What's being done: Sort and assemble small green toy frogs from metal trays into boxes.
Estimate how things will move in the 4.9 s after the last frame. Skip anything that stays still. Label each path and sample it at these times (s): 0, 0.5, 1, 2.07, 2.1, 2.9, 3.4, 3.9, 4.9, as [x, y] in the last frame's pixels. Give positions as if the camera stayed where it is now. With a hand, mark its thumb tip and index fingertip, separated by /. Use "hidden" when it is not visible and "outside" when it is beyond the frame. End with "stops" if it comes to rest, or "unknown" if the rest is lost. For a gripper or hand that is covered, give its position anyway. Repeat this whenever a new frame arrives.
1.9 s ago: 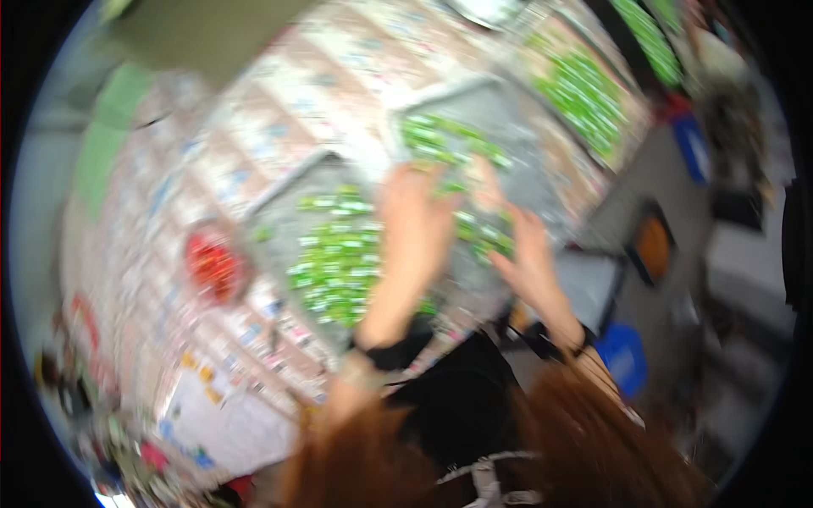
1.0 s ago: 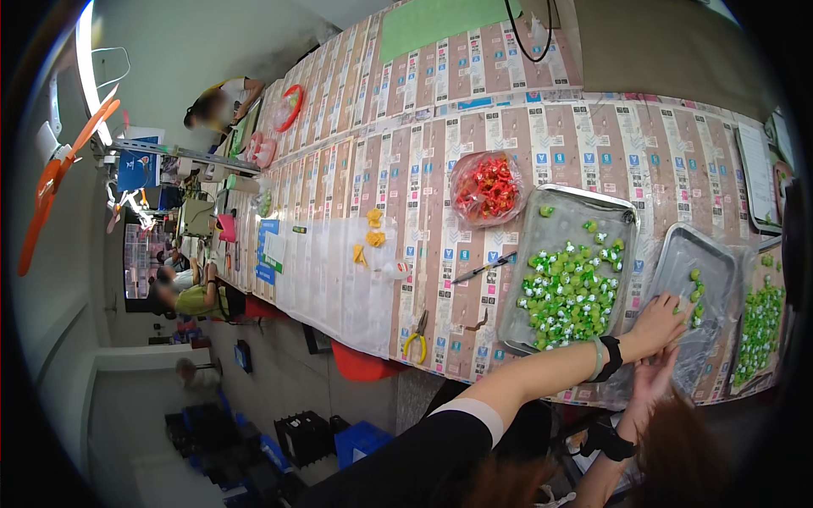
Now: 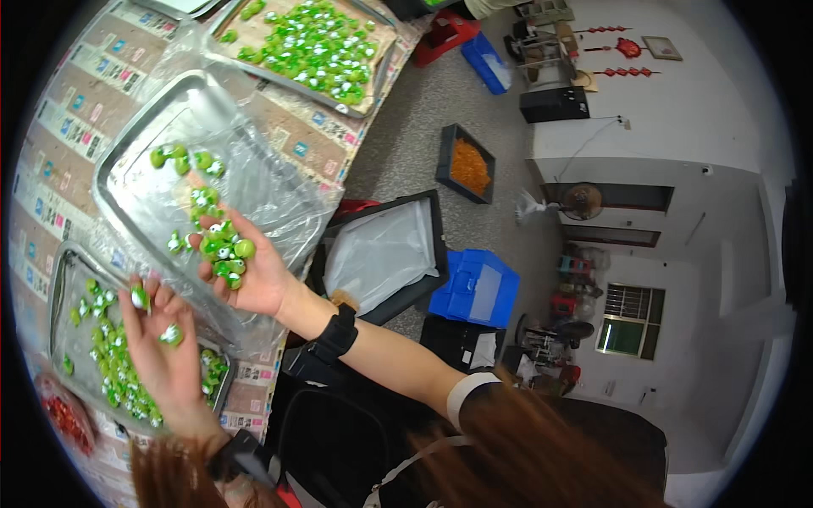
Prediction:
handful of green toy frogs: [224, 250] [280, 238] [258, 277] [241, 361] [240, 361] [225, 369] [224, 360] [219, 372] [228, 386]
left hand: [122, 292]/[135, 275] [199, 367]/[208, 336] [188, 408]/[198, 372] [216, 425]/[196, 408] [215, 425]/[196, 408] [183, 407]/[174, 382] [175, 416]/[171, 388] [175, 400]/[170, 380] [163, 383]/[196, 383]
right hand: [241, 206]/[213, 214] [282, 216]/[245, 213] [262, 243]/[228, 247] [224, 333]/[198, 350] [224, 333]/[199, 351] [204, 341]/[181, 356] [206, 328]/[183, 344] [195, 344]/[173, 358] [199, 399]/[197, 388]

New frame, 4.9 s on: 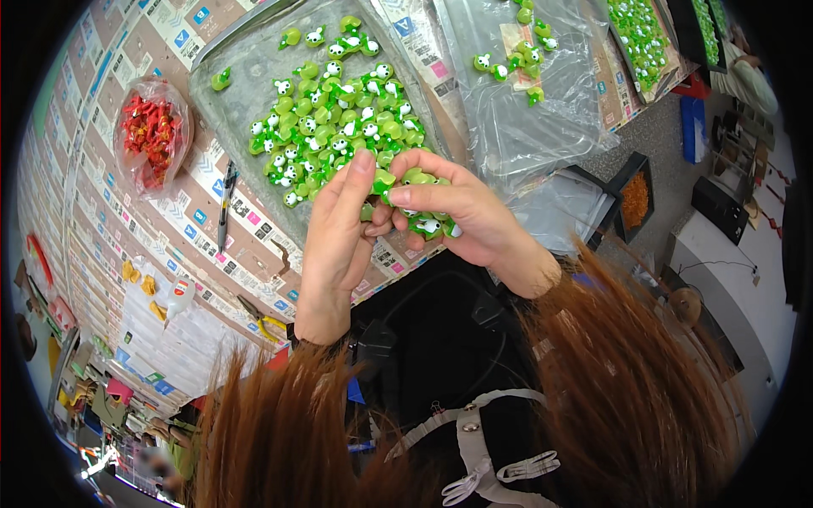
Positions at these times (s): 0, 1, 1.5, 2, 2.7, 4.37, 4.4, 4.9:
handful of green toy frogs: [424, 206] [432, 198] [434, 196] [426, 188] [421, 196] [455, 190] [460, 194] [448, 212]
left hand: [351, 151]/[387, 179] [389, 177]/[382, 168] [352, 153]/[382, 181] [392, 181]/[388, 168] [394, 195]/[386, 160] [380, 206]/[354, 167] [378, 205]/[354, 166] [411, 191]/[401, 166]
right hand: [401, 193]/[399, 183] [437, 129]/[383, 149] [400, 195]/[402, 183] [402, 216]/[380, 147] [406, 210]/[381, 131] [431, 178]/[418, 138] [435, 174]/[419, 140] [433, 162]/[413, 180]

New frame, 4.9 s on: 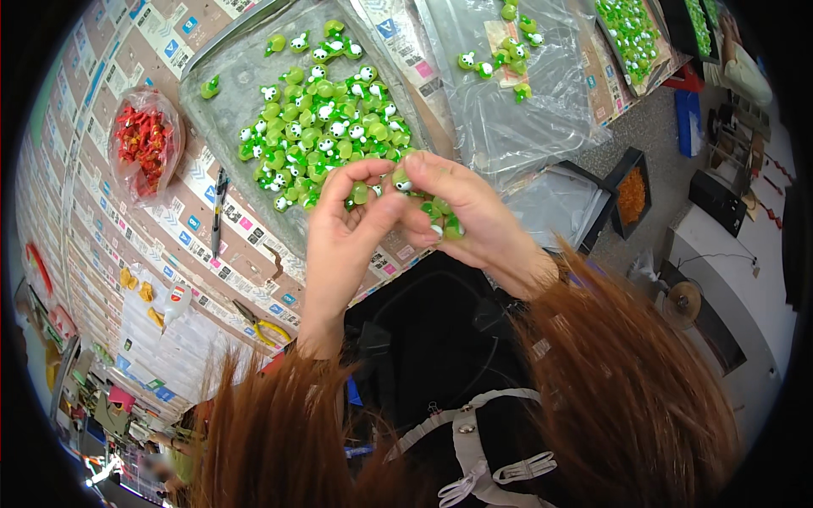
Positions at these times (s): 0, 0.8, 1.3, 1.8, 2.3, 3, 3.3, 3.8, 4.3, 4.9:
handful of green toy frogs: [434, 211] [444, 199] [453, 207] [446, 209] [429, 221] [436, 193] [429, 199] [415, 205] [409, 206] [414, 191]
left hand: [397, 192]/[387, 167] [345, 200]/[354, 161] [337, 206]/[357, 160] [330, 198]/[353, 156] [389, 197]/[392, 158] [344, 176]/[359, 162] [394, 185]/[399, 184] [328, 184]/[338, 181] [360, 192]/[376, 179] [385, 218]/[376, 184]
right hand: [417, 162]/[399, 180] [436, 143]/[405, 145] [434, 145]/[401, 166] [430, 138]/[410, 170] [414, 153]/[399, 175] [429, 149]/[390, 155] [421, 142]/[373, 174] [424, 138]/[363, 167] [382, 222]/[382, 160] [416, 165]/[386, 155]

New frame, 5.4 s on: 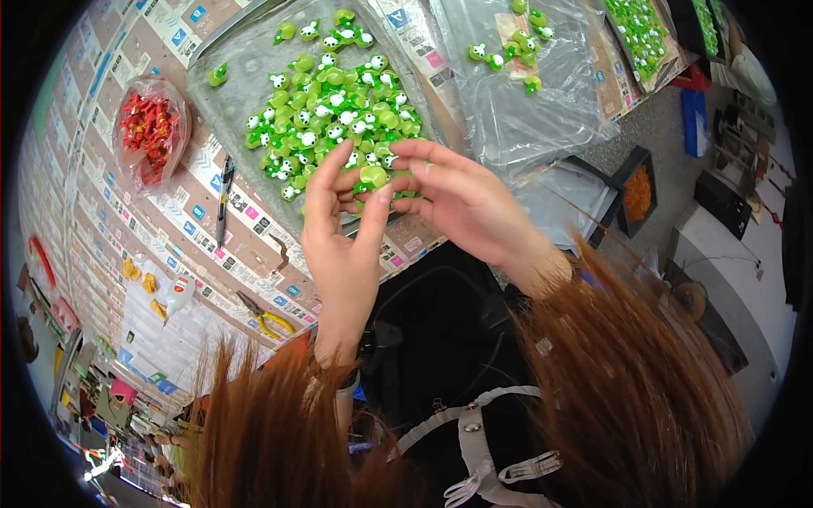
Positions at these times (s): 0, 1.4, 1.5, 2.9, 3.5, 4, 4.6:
handful of green toy frogs: [372, 179] [327, 182] hidden hidden hidden hidden hidden
small cluster of green toy frogs: [521, 43] [521, 43] [521, 43] hidden [586, 64] [325, 236] [359, 213]
left hand: [386, 194]/[361, 159] [350, 189]/[306, 162] [326, 180]/[283, 152] [410, 168]/[407, 153] [434, 161]/[431, 147] [323, 128]/[376, 104] [348, 151]/[368, 135]
right hand: [427, 157]/[397, 149] [390, 208]/[399, 143] [392, 202]/[400, 112] [500, 41]/[503, 24] [488, 55]/[494, 41] [323, 206]/[335, 173] [413, 142]/[412, 99]

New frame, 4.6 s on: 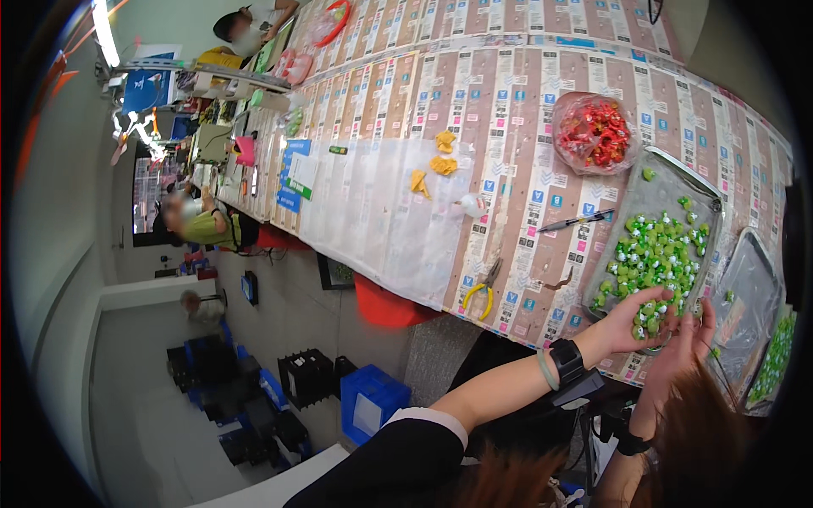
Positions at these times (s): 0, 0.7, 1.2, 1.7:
small cluster of green toy frogs: [650, 319] [635, 305] [623, 313] [633, 318]
left hand: [658, 288]/[668, 292] [644, 274]/[652, 274] [633, 289]/[638, 287] [640, 291]/[647, 297]
right hand: [688, 317]/[701, 301] [693, 314]/[680, 312] [677, 316]/[663, 296] [655, 319]/[662, 301]

